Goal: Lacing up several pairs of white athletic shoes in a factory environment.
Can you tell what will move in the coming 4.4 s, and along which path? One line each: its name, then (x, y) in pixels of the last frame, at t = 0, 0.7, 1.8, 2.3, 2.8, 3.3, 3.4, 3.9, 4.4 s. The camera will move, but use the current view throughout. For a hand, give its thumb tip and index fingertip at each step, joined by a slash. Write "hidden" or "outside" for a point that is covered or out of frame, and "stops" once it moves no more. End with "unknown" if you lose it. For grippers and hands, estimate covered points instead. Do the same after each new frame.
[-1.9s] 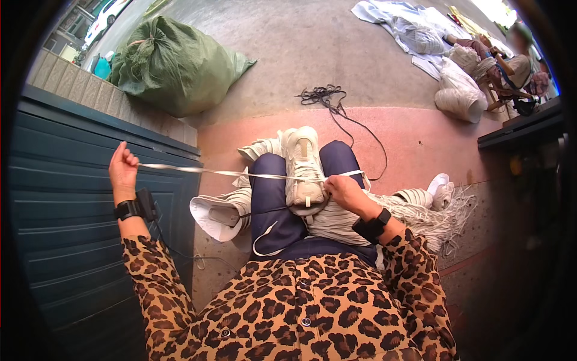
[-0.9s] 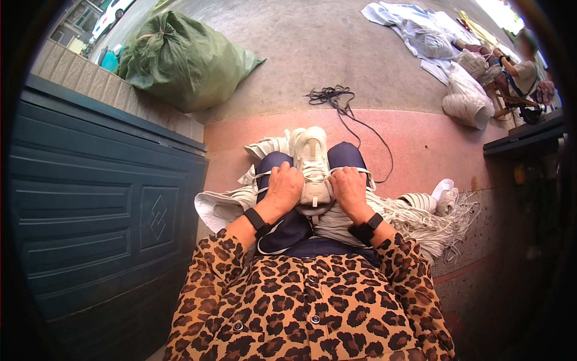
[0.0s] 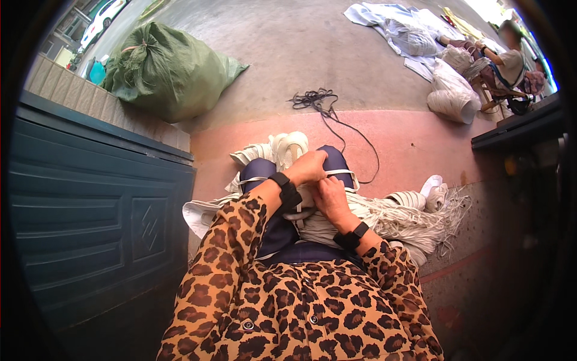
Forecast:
flat white shoelace: (328, 173) (313, 184) (302, 182) (304, 192) (310, 188) (299, 184) (297, 184) (293, 182) (290, 182)
left hand: (323, 173)/(325, 157) (310, 166)/(307, 159) (284, 177)/(287, 173) (309, 189)/(307, 185) (308, 173)/(302, 181) (290, 167)/(287, 168) (282, 181)/(283, 179) (282, 186)/(279, 186) (280, 181)/(281, 182)
right hand: (314, 190)/(315, 183) (500, 117)/(494, 105) (318, 201)/(325, 202) (306, 212)/(313, 211) (302, 212)/(313, 212) (350, 190)/(360, 191) (355, 183)/(361, 179) (293, 194)/(293, 188) (298, 207)/(303, 212)

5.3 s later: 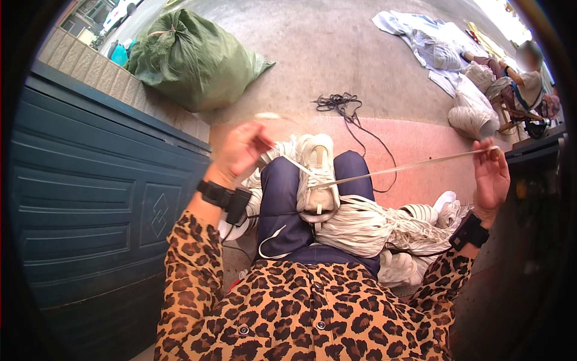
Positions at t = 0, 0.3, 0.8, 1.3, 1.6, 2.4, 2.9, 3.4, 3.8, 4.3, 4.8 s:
flat white shoelace: (319, 181) (321, 184) (318, 185) (319, 182) (318, 182) (325, 170) (339, 197) (318, 187) (317, 185) (314, 187) (330, 190)
left hand: (257, 126)/(263, 131) (195, 111)/(205, 112) (296, 193)/(295, 192) (305, 194)/(303, 191) (304, 201)/(302, 195) (336, 151)/(333, 145) (317, 165)/(316, 162) (293, 190)/(293, 188) (294, 201)/(296, 198) (274, 179)/(275, 171) (337, 199)/(344, 190)
right hand: (500, 149)/(494, 141) (435, 155)/(430, 150) (342, 191)/(343, 193) (337, 193)/(340, 192) (338, 195)/(341, 195) (331, 199)/(332, 194) (491, 160)/(485, 145) (316, 210)/(319, 212) (310, 197)/(313, 193) (327, 213)/(327, 219) (412, 177)/(393, 181)

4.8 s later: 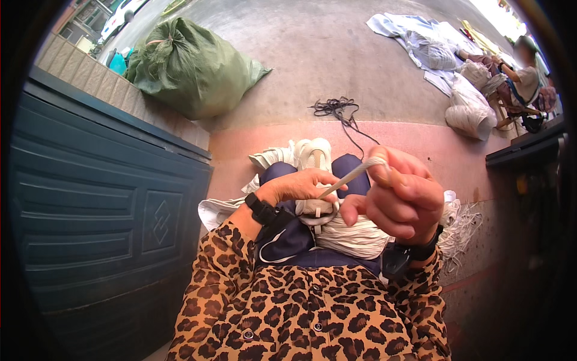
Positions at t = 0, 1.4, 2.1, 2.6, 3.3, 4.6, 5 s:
white sneaker upper: (316, 183) (318, 181) (316, 181) (317, 181) (317, 179) (292, 167) (292, 167)
white sneaker upper: (215, 214) (215, 214) (215, 214) (215, 214) (215, 214) (215, 214) (203, 219)
flat white shoelace: (326, 192) (316, 192) (316, 191) (317, 190) (317, 186) (308, 189) (308, 189)
left hand: (335, 201)/(342, 193) (293, 201)/(290, 202) (298, 198)/(294, 200) (301, 197)/(297, 199) (300, 203)/(302, 199) (213, 234)/(205, 239) (213, 221)/(212, 225)
right hand: (403, 174)/(384, 179) (343, 199)/(340, 195) (337, 198)/(336, 198) (337, 197)/(341, 201) (341, 199)/(337, 196) (325, 226)/(321, 221) (289, 234)/(294, 231)

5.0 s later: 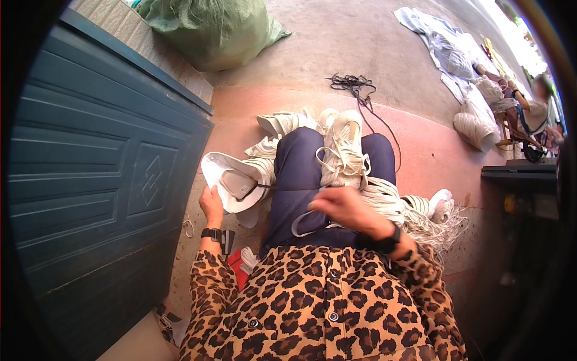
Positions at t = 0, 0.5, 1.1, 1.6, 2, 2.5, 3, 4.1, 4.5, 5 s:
white sneaker upper: (231, 181) (310, 144) (329, 145) (314, 142) (302, 142) (284, 169) (319, 150) (362, 169) (354, 161) (349, 156)
flat white shoelace: hidden hidden hidden hidden hidden hidden hidden (423, 203) (417, 197) (411, 190)
stack of white sneaker uppers: (261, 171) (261, 171) (243, 172) (258, 170) (255, 160) (262, 158) (246, 163) (255, 162) stops
left hand: (214, 183)/(213, 187) (299, 136)/(294, 135) (280, 159)/(275, 144) (264, 146)/(269, 144) (248, 127)/(251, 134) (277, 118)/(279, 115) (273, 145)/(270, 138) (335, 183)/(329, 168) (333, 169)/(323, 159) (326, 174)/(316, 164)
right hand: (319, 208)/(322, 205) (393, 182)/(388, 167) (329, 180)/(324, 173) (330, 165)/(330, 168) (319, 163)/(319, 166) (314, 206)/(309, 200) (339, 181)/(332, 175) (373, 184)/(382, 176) (354, 175)/(362, 173) (346, 175)/(353, 173)

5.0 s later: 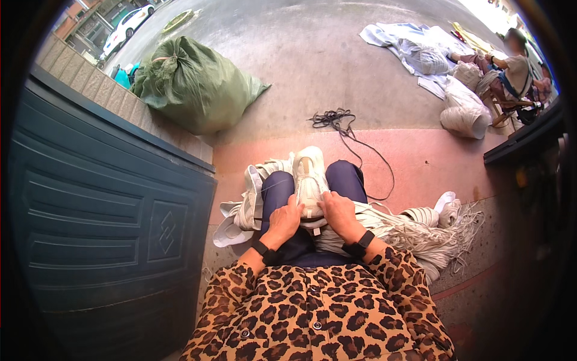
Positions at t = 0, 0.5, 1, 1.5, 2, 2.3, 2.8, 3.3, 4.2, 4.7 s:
flat white shoelace: (384, 202) (379, 198) (366, 191) (353, 185) (351, 187) (314, 182) stops
left hand: (302, 206)/(294, 199) (302, 214)/(296, 203) (299, 212)/(298, 205) (308, 192)/(304, 184) stops
right hand: (320, 204)/(327, 200) (321, 210)/(327, 207) (341, 162)/(338, 159) (317, 181)/(320, 183) (315, 183)/(317, 187) (319, 182)/(318, 180) (318, 180)/(319, 179) (317, 183)/(318, 183) stops

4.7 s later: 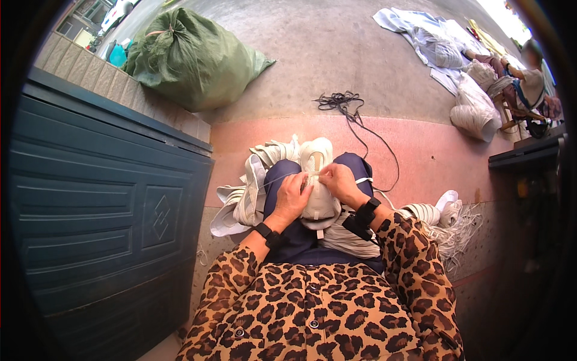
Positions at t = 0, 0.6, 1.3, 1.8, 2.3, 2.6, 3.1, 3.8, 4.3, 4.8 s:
flat white shoelace: (316, 174) (314, 174) (321, 177) (349, 178) (320, 175) (328, 171) (325, 173) stops
left hand: (310, 187)/(307, 175) (309, 186)/(309, 175) (179, 143)/(178, 143) (44, 214)/(47, 214) (262, 167)/(259, 160) (321, 175)/(323, 179) (319, 171)/(323, 175) (308, 169)/(308, 158) (327, 183)/(320, 183) (322, 186)/(317, 186)
right hand: (323, 178)/(322, 176) (320, 173)/(320, 165) (385, 183)/(386, 179) (554, 201)/(556, 195) (393, 167)/(392, 166) (344, 176)/(340, 180) (334, 176)/(337, 176) (329, 176)/(332, 173) (333, 183)/(334, 181) (331, 190)/(329, 182)

